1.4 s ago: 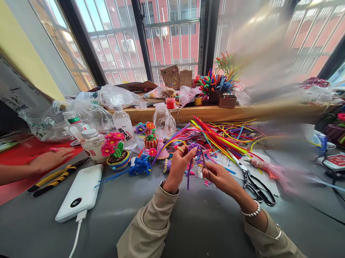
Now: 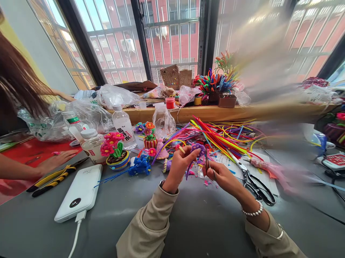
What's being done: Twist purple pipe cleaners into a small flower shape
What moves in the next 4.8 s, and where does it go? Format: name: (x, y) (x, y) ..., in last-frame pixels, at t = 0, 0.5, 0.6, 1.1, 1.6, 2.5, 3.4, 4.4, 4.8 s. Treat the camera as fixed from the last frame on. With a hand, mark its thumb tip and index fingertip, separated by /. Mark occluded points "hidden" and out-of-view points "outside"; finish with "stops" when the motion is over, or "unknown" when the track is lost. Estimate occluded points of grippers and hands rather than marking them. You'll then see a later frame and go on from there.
purple pipe cleaner flower: (198, 149) (199, 150) (198, 150) (197, 148) (198, 151) (196, 153) (195, 155) (204, 159) (205, 155)
small dark snips: (207, 162) (207, 163) (207, 163) (207, 160) (207, 163) (208, 165) (209, 167) (215, 156) (220, 153)
left hand: (200, 151)/(199, 154) (201, 151)/(197, 156) (201, 151)/(196, 157) (199, 150)/(195, 154) (200, 153)/(196, 156) (198, 153)/(195, 156) (198, 156)/(193, 159) (200, 158)/(200, 154) (208, 157)/(203, 159)
right hand: (207, 169)/(207, 177) (206, 169)/(210, 177) (204, 168)/(210, 177) (204, 167)/(211, 176) (206, 171)/(210, 178) (207, 174)/(211, 180) (207, 177)/(221, 181) (207, 161)/(211, 168) (210, 158)/(210, 163)

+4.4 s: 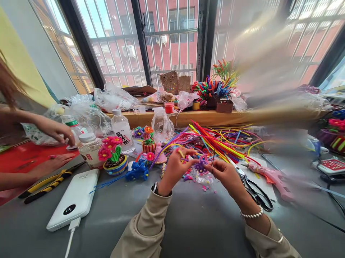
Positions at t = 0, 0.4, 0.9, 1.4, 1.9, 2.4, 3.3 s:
purple pipe cleaner flower: (202, 164) (203, 160) (196, 154) stops
small dark snips: (213, 161) (218, 157) (203, 165) stops
left hand: (199, 162)/(198, 159) (206, 162)/(202, 164) (196, 154)/(196, 154) stops
right hand: (205, 166)/(210, 173) (208, 163)/(208, 168) (200, 174)/(201, 181) (198, 177)/(199, 183) (200, 173)/(200, 183) stops

